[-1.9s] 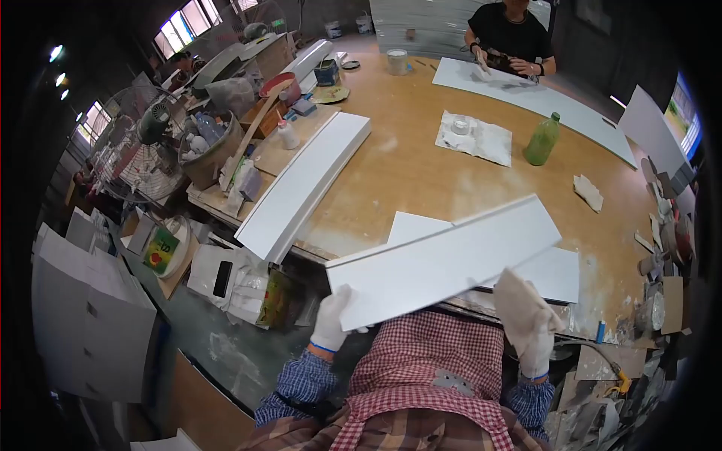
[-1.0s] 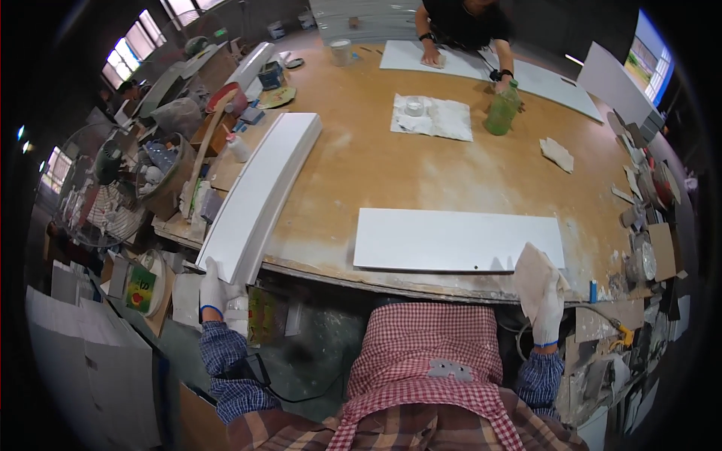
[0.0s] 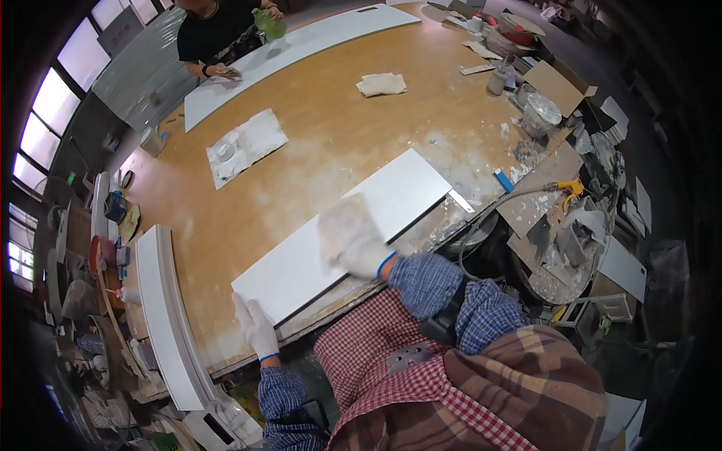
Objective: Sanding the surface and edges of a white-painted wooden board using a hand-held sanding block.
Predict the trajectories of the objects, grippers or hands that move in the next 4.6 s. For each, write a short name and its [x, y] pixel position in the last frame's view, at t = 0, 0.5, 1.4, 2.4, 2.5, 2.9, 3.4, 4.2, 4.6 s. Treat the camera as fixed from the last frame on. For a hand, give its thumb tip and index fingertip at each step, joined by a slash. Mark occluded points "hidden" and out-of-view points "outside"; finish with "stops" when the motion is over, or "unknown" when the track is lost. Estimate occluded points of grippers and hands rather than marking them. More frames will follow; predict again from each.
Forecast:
beige wiping cloth: [344, 223] [365, 210] [428, 202] [437, 202] [439, 199] [438, 197] [392, 190] [384, 199] [260, 330]
left hand: [251, 302]/[235, 295] [250, 305]/[234, 298] [248, 304]/[234, 296] [248, 305]/[234, 298] [247, 304]/[233, 297] [248, 305]/[234, 296] [250, 305]/[236, 297] [289, 322]/[248, 306] [284, 323]/[253, 309]
right hand: [331, 253]/[329, 223] [353, 230]/[357, 210] [421, 212]/[428, 190] [427, 216]/[434, 196] [429, 211]/[436, 191] [429, 209]/[439, 190] [383, 218]/[382, 183] [375, 213]/[364, 186] [278, 334]/[245, 329]

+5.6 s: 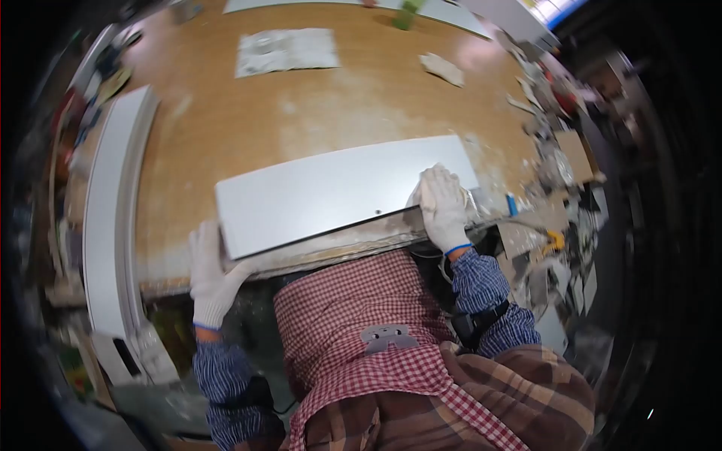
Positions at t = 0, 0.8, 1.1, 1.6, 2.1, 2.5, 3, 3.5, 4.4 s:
white grooved board with hole: [347, 192] [377, 192] [378, 194] [375, 192] [375, 191] [375, 191] [373, 192] [373, 191] [365, 191]
beige wiping cloth: [429, 186] [461, 197] [464, 197] [455, 205] [441, 206] [463, 197] [450, 209] [483, 189] [442, 166]
left hand: [244, 260]/[212, 220] [354, 159]/[341, 158] stops
right hand: [419, 203]/[421, 176] [457, 208]/[470, 192] [456, 205]/[470, 194] [460, 211]/[472, 195] [456, 211]/[459, 190] [458, 208]/[469, 193] [455, 217]/[469, 194] [481, 195]/[489, 181] [430, 181]/[437, 151]

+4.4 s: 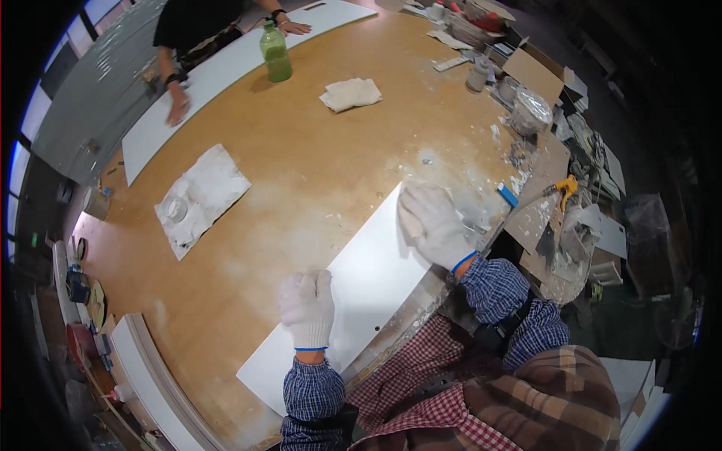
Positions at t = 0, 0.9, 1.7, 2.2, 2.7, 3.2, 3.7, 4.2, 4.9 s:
white grooved board with hole: [355, 293] [346, 319] [346, 319] [357, 295] [377, 284] [369, 284] [367, 284] [365, 286] [351, 293]
beige wiping cloth: [412, 218] [374, 271] [348, 313] [317, 41] [330, 49] [467, 210] [544, 370] [567, 253] [532, 61]
left hand: [323, 275]/[319, 277] [331, 275]/[324, 258] [315, 290]/[309, 275] [314, 285]/[313, 278] [332, 300]/[328, 285] [321, 276]/[320, 270] [317, 272]/[316, 263] [313, 273]/[313, 264] [319, 276]/[317, 267]
right hand: [410, 239]/[397, 206] [389, 241]/[368, 245] [333, 313]/[330, 287] [314, 40]/[305, 23] [336, 50]/[325, 36] [624, 356]/[615, 359] [541, 350]/[526, 353] [541, 355]/[532, 360] [525, 56]/[518, 58]

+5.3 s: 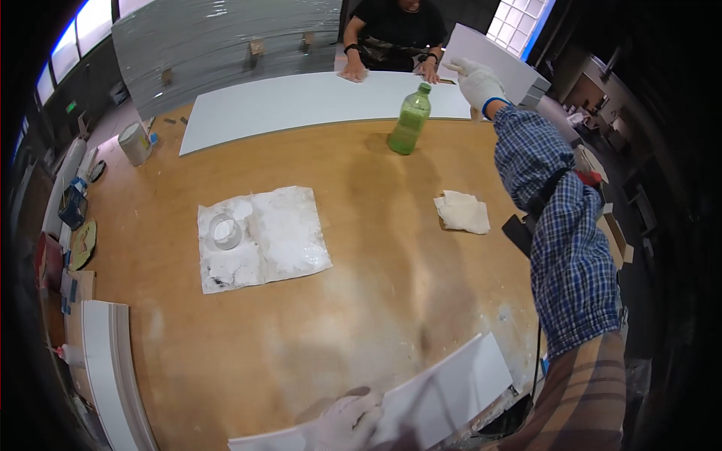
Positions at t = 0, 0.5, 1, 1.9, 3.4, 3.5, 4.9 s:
white grooved board with hole: [400, 412] [407, 415] [403, 415] [389, 421] [393, 407] stops
beige wiping cloth: [453, 70] [434, 92] [443, 98] [496, 151] [511, 375] [509, 375] [505, 373]
green plastic bottle: [410, 121] [414, 121] [419, 130] [447, 100] [374, 174] stops
left hand: [377, 413]/[376, 396] [390, 420]/[387, 402] [388, 417]/[387, 398] [377, 395]/[372, 382] [364, 381]/[363, 364] stops
right hand: [462, 76]/[455, 65] [426, 90]/[434, 80] [439, 96]/[448, 91] [510, 105]/[499, 104] [511, 375]/[512, 371] [508, 375]/[509, 371] [503, 374]/[504, 369]

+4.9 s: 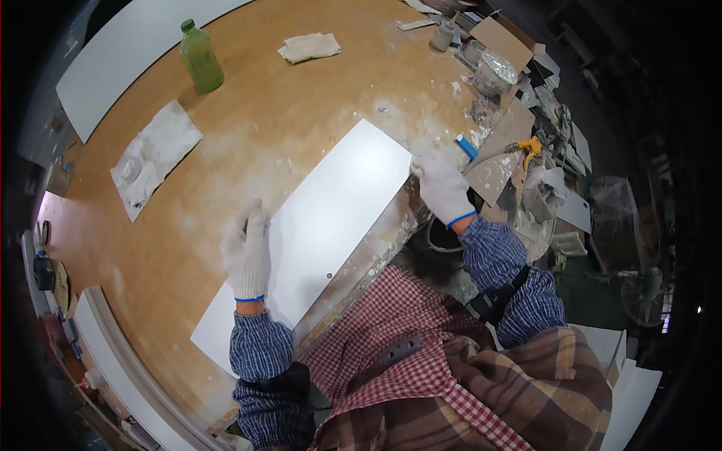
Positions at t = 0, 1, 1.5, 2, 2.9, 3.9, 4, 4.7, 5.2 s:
white grooved board with hole: [309, 237] [311, 240] [311, 238] [310, 243] [296, 253] [291, 251] [291, 251] [313, 263] [287, 243]
beige wiping cloth: [417, 167] [444, 152] [404, 187] [363, 167] [308, 215] [344, 215] [364, 198] [451, 217] [415, 213]
small metal scraper blade: [413, 161] [431, 163] stops
left hand: [256, 215]/[258, 206] [273, 222]/[271, 220] [273, 220]/[271, 217] [276, 223]/[273, 220] [195, 284]/[183, 274] [262, 353]/[223, 348] [261, 353]/[218, 347] [310, 338]/[287, 308] [223, 294]/[217, 286]
right hand: [415, 168]/[414, 164] [440, 154]/[440, 148] [405, 192]/[404, 192] [353, 181]/[352, 164] [302, 228]/[299, 212] [343, 234]/[332, 209] [362, 210]/[355, 185] [470, 189]/[456, 174] [407, 225]/[402, 198]

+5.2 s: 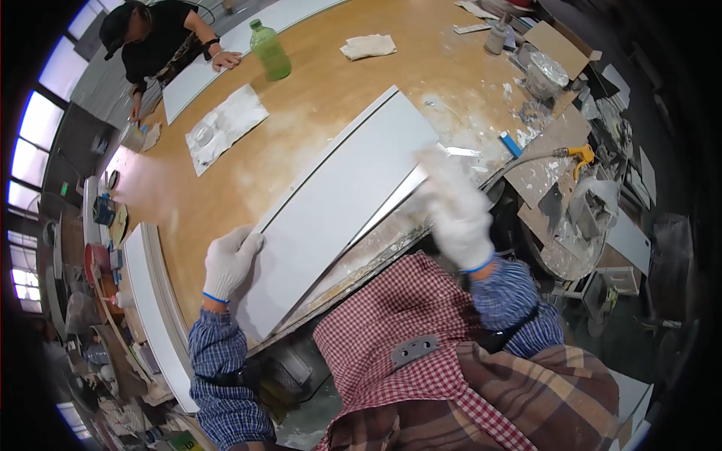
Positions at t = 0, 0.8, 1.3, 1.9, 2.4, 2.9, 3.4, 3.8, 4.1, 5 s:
white grooved board with hole: [327, 209] [335, 205] [338, 209] [331, 212] [327, 211] [331, 200] [314, 218] [297, 232] [286, 244] [271, 258]
beige wiping cloth: [434, 186] [341, 153] [410, 120] [369, 154] [268, 305] [268, 235] [287, 267] [276, 228] [245, 205] [313, 293]
left hand: [259, 239]/[257, 233] [270, 229]/[269, 228] [266, 225]/[262, 240] [275, 324]/[245, 312] [285, 313]/[262, 308] [284, 302]/[261, 295] [280, 313]/[253, 309] [280, 312]/[257, 309] [282, 314]/[258, 310] [262, 327]/[247, 320]
right hand: [427, 198]/[420, 168] [329, 163]/[334, 157] [378, 131]/[388, 122] [348, 166]/[351, 147] [275, 333]/[260, 320] [262, 253]/[261, 239] [303, 290]/[290, 279] [273, 235]/[269, 213] [238, 218]/[221, 198] [314, 283]/[298, 265]

